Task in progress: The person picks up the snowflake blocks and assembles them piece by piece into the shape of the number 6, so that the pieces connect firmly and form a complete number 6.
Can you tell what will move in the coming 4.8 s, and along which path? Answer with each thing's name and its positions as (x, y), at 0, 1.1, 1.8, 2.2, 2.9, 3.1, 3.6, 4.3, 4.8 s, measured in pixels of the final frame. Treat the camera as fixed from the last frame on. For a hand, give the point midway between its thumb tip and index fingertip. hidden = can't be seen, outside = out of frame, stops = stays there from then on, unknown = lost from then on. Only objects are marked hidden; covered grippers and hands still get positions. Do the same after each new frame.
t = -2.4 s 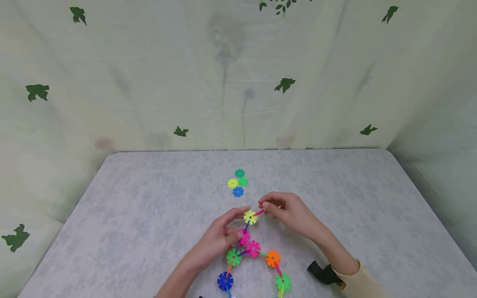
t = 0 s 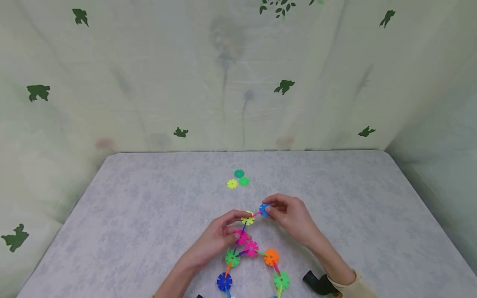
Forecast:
light blue snowflake block: (265, 210) (259, 211) (256, 211) (255, 211) (253, 211) (254, 212) (253, 210) (252, 209) (249, 208)
light green snowflake block: (244, 181) (244, 181) (244, 181) (247, 183) (264, 196) (268, 204) (263, 210) (261, 210) (258, 209)
left hand: (239, 225) (236, 222) (235, 217) stops
right hand: (257, 207) (252, 198) (235, 182) (238, 184) (257, 194) (262, 203) (259, 214) (257, 216) (253, 213)

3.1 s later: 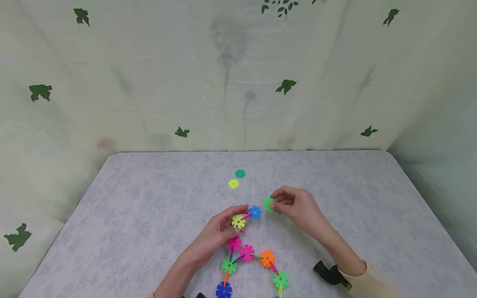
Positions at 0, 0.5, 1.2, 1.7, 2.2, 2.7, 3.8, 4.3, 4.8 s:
light blue snowflake block: (255, 213) (254, 210) (253, 209) (250, 209) (242, 209) (242, 211) (246, 211) stops
light green snowflake block: (270, 204) (264, 211) (262, 210) (259, 210) (253, 209) (252, 210) (256, 213) (258, 210) (258, 209)
teal snowflake block: (240, 174) (240, 174) (240, 174) (240, 174) (240, 174) (240, 174) (271, 207) (268, 210) (268, 210)
right hand: (263, 203) (260, 214) (258, 216) (254, 213) (243, 181) (233, 174) (263, 204) (263, 208) (264, 208)

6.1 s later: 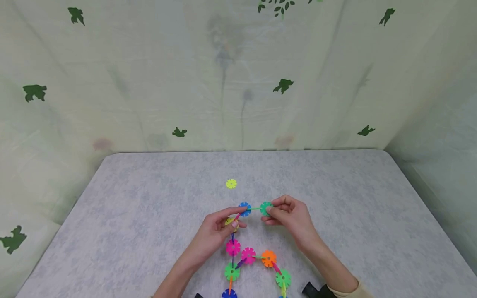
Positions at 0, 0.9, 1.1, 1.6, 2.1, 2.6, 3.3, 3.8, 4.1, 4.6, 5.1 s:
light green snowflake block: (255, 209) (253, 211) (251, 214) (248, 215) (248, 215) (247, 215) (246, 207) (249, 208) (249, 209) stops
teal snowflake block: (266, 209) (263, 211) (260, 214) (256, 215) (256, 215) (256, 214) (254, 205) (258, 207) (257, 207) (258, 212) (260, 212)
yellow snowflake block: (231, 184) (231, 184) (231, 184) (231, 184) (234, 182) (253, 191) (270, 203) (268, 206) (268, 206) (269, 212) (270, 214)
left hand: (237, 215) (237, 217) (235, 218) (228, 214) (226, 213) (231, 214) stops
right hand: (262, 207) (259, 211) (257, 211) (234, 184) (224, 188) (244, 189) (265, 204) (262, 208) (262, 208) (268, 223) (256, 263)

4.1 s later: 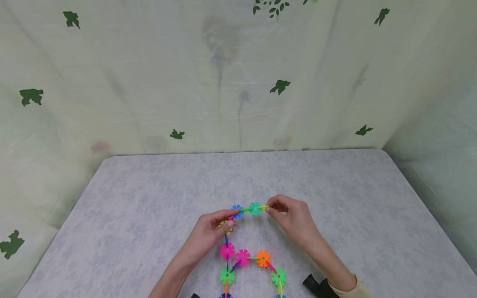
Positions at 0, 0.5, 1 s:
right hand: (259, 209) (265, 224) (254, 265)

